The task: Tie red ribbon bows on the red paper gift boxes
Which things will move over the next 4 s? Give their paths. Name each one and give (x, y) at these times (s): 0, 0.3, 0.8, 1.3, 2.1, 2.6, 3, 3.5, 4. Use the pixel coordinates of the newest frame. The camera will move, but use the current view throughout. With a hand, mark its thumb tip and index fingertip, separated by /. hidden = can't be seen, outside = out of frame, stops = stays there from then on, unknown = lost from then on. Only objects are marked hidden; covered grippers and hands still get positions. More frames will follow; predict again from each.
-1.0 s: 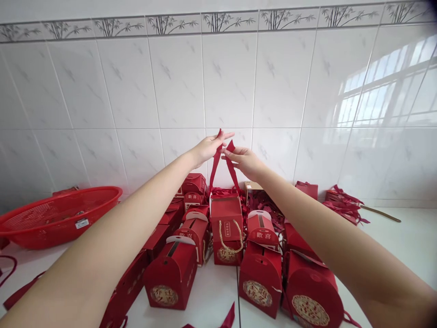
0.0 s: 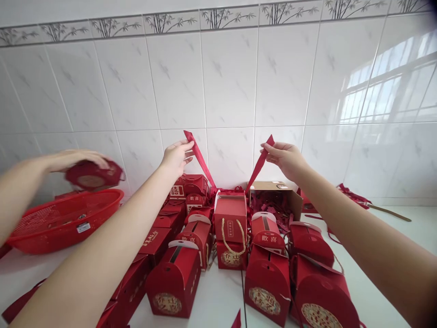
red gift box with gold rope handles: (230, 215) (230, 215) (230, 215) (230, 215) (230, 215) (230, 215) (226, 222) (240, 208) (243, 205)
red satin ribbon: (258, 167) (255, 170) (254, 168) (243, 165) (224, 161) (219, 166) (232, 193) (217, 196) (260, 195)
left hand: (196, 144)/(193, 142) (197, 152)/(194, 151) (200, 144)/(196, 144) (219, 139)/(218, 139) (223, 166)/(220, 157) (216, 164)/(216, 154) (185, 192)/(191, 189) (199, 199)/(194, 199) (243, 194)/(235, 180)
right hand: (262, 145)/(262, 148) (261, 147)/(259, 151) (261, 138)/(260, 142) (240, 135)/(240, 139) (228, 157)/(224, 161) (231, 165)/(222, 165) (263, 185)/(268, 190) (268, 204)/(271, 209) (265, 191)/(266, 196)

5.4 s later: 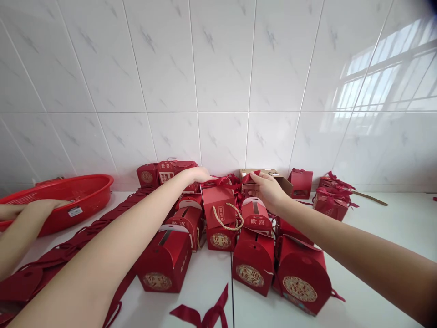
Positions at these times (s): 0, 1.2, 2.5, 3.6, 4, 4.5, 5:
red gift box with gold rope handles: (219, 203) outside (223, 305) (226, 302) (226, 302) (225, 309) (223, 310)
red satin ribbon: (229, 180) (228, 203) (220, 277) (220, 290) (221, 291) (211, 299) (212, 295)
left hand: (218, 179)/(210, 181) (197, 156)/(196, 160) (200, 297)/(196, 275) (175, 307)/outside (172, 323)/(175, 297) (217, 300)/(218, 267) outside/(220, 268)
right hand: (250, 173)/(249, 177) (297, 143)/(298, 157) (242, 282)/(237, 260) (261, 283)/(271, 287) (259, 298)/(261, 289) (225, 296)/(219, 280) (233, 322)/(217, 275)

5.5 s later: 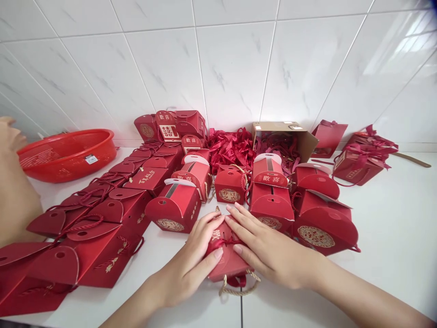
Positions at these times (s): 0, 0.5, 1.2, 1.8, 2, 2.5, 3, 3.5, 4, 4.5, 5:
red gift box with gold rope handles: (229, 255) (228, 254) (230, 252) (233, 247) (231, 246) (232, 246) (230, 248) (236, 247) (243, 269) (241, 261) (243, 255)
red satin ribbon: (218, 243) (219, 243) (218, 243) (224, 239) (226, 237) (226, 237) (227, 237) (236, 226) (243, 237) stops
left hand: (218, 247)/(225, 218) (221, 249)/(222, 213) (221, 253)/(218, 223) (218, 255)/(204, 224) (214, 246)/(202, 235) (207, 234)/(190, 256) (195, 226)/(199, 231) (218, 244)/(224, 248) (226, 240)/(249, 231) (226, 234)/(232, 243) (224, 231)/(217, 247)
right hand: (236, 251)/(224, 218) (236, 250)/(225, 215) (231, 243)/(225, 227) (252, 235)/(258, 237) (251, 242)/(257, 239) (249, 231)/(265, 241) (264, 238)/(283, 238) (267, 207)/(264, 222) (238, 242)/(237, 245) (257, 248)/(267, 251) (273, 242)/(283, 246)

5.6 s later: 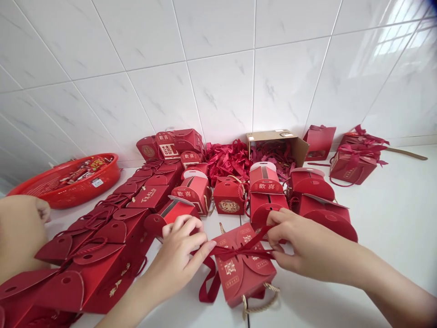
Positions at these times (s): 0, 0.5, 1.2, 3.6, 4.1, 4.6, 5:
red gift box with gold rope handles: (244, 265) (243, 269) (239, 272) hidden (381, 186) stops
red satin ribbon: (240, 251) (226, 242) (228, 244) hidden (392, 170) stops
red satin ribbon: (209, 285) (209, 285) (209, 285) (209, 285) (209, 285) (234, 264) (227, 259)
left hand: (212, 242)/(202, 258) (220, 231)/(221, 235) (226, 254)/(219, 258) unknown
right hand: (280, 253)/(291, 260) (240, 252)/(237, 241) (240, 253)/(240, 255) unknown

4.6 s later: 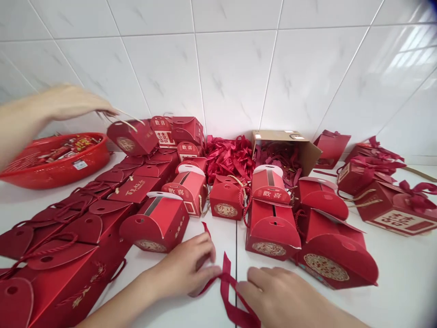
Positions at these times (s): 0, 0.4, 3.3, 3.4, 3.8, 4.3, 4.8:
red gift box with red cord handles: (272, 230) (272, 230) (279, 223) (280, 224) (268, 252) (226, 261) (226, 260)
red satin ribbon: (225, 281) (219, 273) hidden hidden hidden (334, 267) (305, 278)
left hand: (218, 271)/(214, 265) (211, 260)/(211, 269) (305, 243)/(276, 213) (307, 246)/(276, 215) (258, 281)/(272, 252) (220, 267)/(216, 226) (219, 265)/(217, 225)
right hand: (248, 321)/(248, 304) (236, 305)/(226, 303) unknown

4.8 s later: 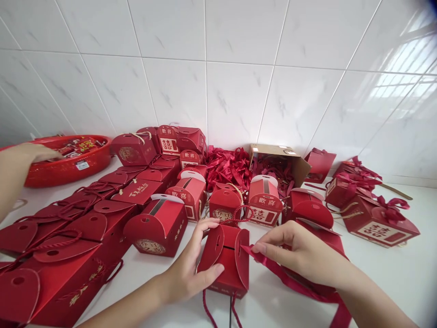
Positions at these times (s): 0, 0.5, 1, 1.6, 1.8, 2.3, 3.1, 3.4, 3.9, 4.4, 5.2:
red gift box with red cord handles: (225, 260) (226, 266) (229, 271) (231, 278) (232, 277) (237, 281) (245, 284) (247, 286) (234, 275) (248, 282) (248, 275)
red satin ribbon: (297, 284) (297, 287) (298, 291) (298, 301) (301, 310) (309, 299) (310, 317) (304, 316) (324, 289) (299, 310) (265, 267)
left hand: (218, 264)/(217, 227) (220, 269)/(220, 231) (223, 276)/(223, 236) (224, 282)/(226, 241) (224, 280)/(228, 238) (240, 266)/(243, 274) (251, 227)/(257, 248) (247, 230)/(255, 244) (227, 245)/(212, 257) (227, 246)/(223, 263) (167, 270)/(171, 279)
right hand: (256, 245)/(263, 272) (251, 253)/(249, 268) (248, 262)/(239, 244) (242, 269)/(229, 253) (243, 268)/(234, 259) (252, 269)/(255, 261) (256, 288)/(250, 244) (284, 265)/(278, 279) (392, 260)/(369, 282) (233, 250)/(242, 276) (277, 262)/(298, 277)

